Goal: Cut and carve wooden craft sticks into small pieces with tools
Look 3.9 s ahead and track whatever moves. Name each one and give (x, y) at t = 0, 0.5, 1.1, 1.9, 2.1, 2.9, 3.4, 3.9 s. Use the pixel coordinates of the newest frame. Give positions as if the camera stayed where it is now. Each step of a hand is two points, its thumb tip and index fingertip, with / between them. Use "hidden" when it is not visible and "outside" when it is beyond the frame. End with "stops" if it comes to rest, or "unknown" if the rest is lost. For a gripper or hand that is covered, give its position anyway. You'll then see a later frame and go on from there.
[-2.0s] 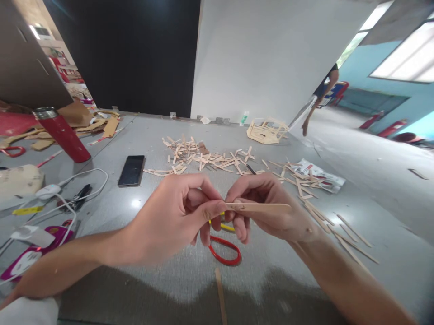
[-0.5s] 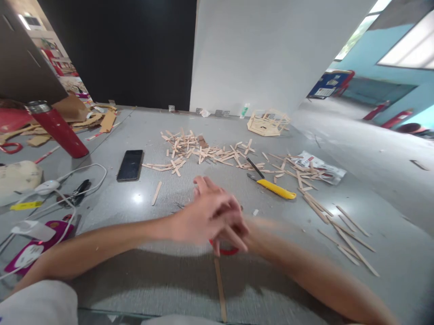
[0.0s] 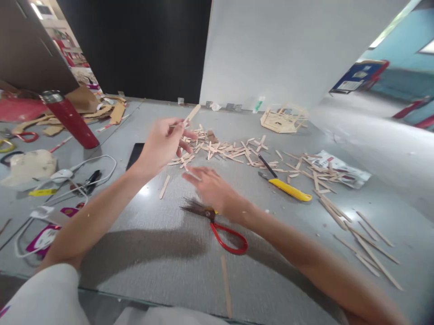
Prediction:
wooden craft stick with a small notch: (189, 117) (214, 135) (238, 195) (230, 196) (231, 195) (246, 191) (238, 189) (232, 194)
plain wooden craft stick: (165, 187) (193, 192) (225, 198) hidden hidden (240, 190) (241, 191) (238, 196)
left hand: (190, 123)/(193, 130) (201, 141)/(208, 149) (222, 198)/(220, 207) (220, 197)/(219, 207) (222, 196)/(221, 205) (229, 166)/(227, 179) (249, 201)/(248, 205) (244, 205)/(241, 199)
right hand: (199, 184)/(182, 178) (193, 191)/(191, 197) (238, 195)/(236, 196) (233, 197)/(228, 199) (231, 195)/(227, 197) (246, 194)/(246, 193) (247, 194)/(252, 203) (246, 195)/(249, 203)

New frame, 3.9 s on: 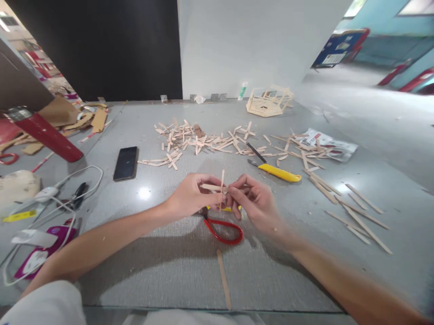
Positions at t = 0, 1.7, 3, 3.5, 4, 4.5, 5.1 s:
wooden craft stick with a small notch: (216, 188) (227, 181) (203, 199) (202, 202) (204, 195) (202, 184) (201, 172)
plain wooden craft stick: (222, 190) (237, 178) stops
scissors with red and yellow handles: (215, 220) (215, 220) (221, 203) (221, 200) stops
yellow utility knife: (277, 172) (277, 172) (277, 172) (272, 170) (256, 167) (220, 200) (238, 187)
left hand: (229, 198)/(226, 191) (215, 187)/(222, 185) (200, 195)/(200, 199) (194, 201)/(189, 205) (198, 194)/(196, 198) (188, 184)/(187, 186) (206, 180)/(204, 184)
right hand: (229, 187)/(234, 194) (216, 212)/(214, 201) (227, 187)/(225, 186) (258, 168)/(256, 168) (256, 169)/(252, 172) (220, 203)/(210, 188) (233, 189)/(229, 170)

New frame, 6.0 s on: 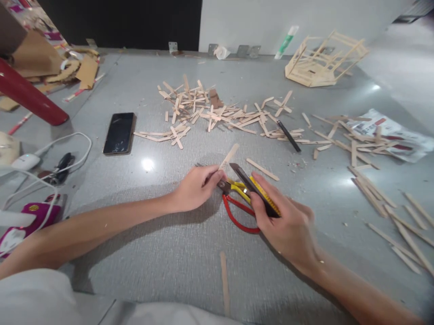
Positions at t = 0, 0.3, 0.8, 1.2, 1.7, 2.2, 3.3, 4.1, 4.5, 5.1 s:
left hand: (224, 171)/(225, 185) (224, 172)/(221, 188) (222, 174)/(211, 186) stops
right hand: (255, 195)/(250, 174) (251, 196)/(246, 176) (248, 194)/(242, 177) (247, 194)/(241, 177) (240, 192)/(234, 176) (247, 190)/(242, 173) (242, 190)/(236, 176) stops

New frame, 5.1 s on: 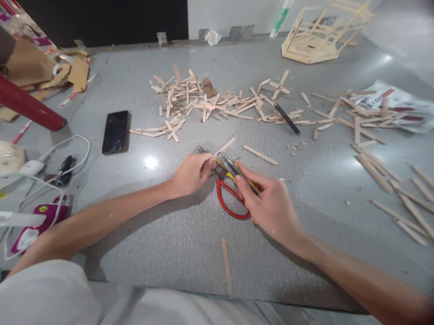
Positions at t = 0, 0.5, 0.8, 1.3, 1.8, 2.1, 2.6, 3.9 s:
wooden craft stick with a small notch: (221, 150) (220, 150) (217, 150) (220, 149) (219, 148) (220, 145) (222, 147) (263, 155)
yellow utility knife: (248, 181) (245, 177) (247, 177) (249, 179) (247, 178) (246, 175) (246, 178) (294, 185)
left hand: (216, 160)/(210, 174) (217, 160)/(210, 174) (216, 158)/(210, 172) (216, 159)/(211, 173) (215, 159)/(210, 172) (217, 155)/(211, 171) (218, 157)/(212, 172) (240, 166)/(223, 195)
right hand: (236, 177)/(232, 164) (233, 174)/(229, 162) (237, 173)/(234, 161) (236, 176)/(232, 163) (234, 176)/(230, 163) (236, 171)/(230, 161) (239, 178)/(236, 162) (280, 184)/(275, 173)

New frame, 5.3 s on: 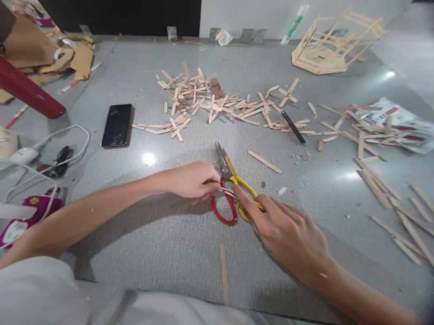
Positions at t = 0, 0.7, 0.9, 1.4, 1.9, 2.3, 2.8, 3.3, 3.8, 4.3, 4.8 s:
wooden craft stick with a small notch: (227, 191) (226, 193) (225, 191) (225, 190) (195, 185) (195, 189) (194, 187) stops
scissors with red and yellow handles: (231, 182) (231, 182) (231, 182) (231, 182) (234, 173) (252, 161) stops
yellow utility knife: (256, 204) (255, 205) (254, 204) (252, 203) (247, 193) hidden hidden hidden hidden (233, 202) (233, 201)
left hand: (219, 188)/(206, 198) (219, 191)/(205, 200) (219, 190)/(205, 200) (218, 188)/(206, 198) (189, 183)/(191, 188) (187, 185)/(184, 195) (189, 182)/(182, 195) stops
right hand: (264, 209)/(234, 188) (262, 208)/(233, 189) (262, 210)/(232, 190) (258, 206)/(232, 188) (234, 194)/(239, 182) (224, 196)/(214, 190) (216, 196)/(204, 183) stops

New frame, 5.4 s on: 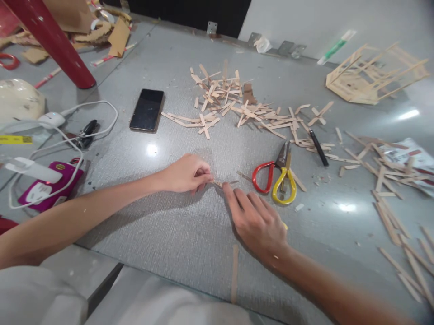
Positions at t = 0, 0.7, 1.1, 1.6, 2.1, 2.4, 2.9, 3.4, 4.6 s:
wooden craft stick with a small notch: (217, 182) (217, 182) (217, 181) (217, 181) (218, 181) (217, 182) (243, 186) (240, 207) (220, 189)
yellow utility knife: (258, 207) (258, 207) (256, 206) (255, 204) (255, 206) (258, 208) (288, 212) (300, 224) (263, 203)
left hand: (214, 179)/(203, 189) (214, 180)/(203, 188) (214, 179)/(204, 189) (213, 179)/(204, 188) (215, 179)/(204, 188) (214, 177)/(204, 188) (236, 194)/(240, 192) (236, 213)/(250, 211) (215, 184)/(213, 195)
right hand: (234, 196)/(226, 185) (234, 197)/(226, 185) (235, 196)/(225, 184) (235, 195)/(225, 185) (236, 195)/(224, 183) (235, 196)/(227, 184) (258, 194)/(258, 193) (268, 205)/(262, 203) (239, 195)/(230, 186)

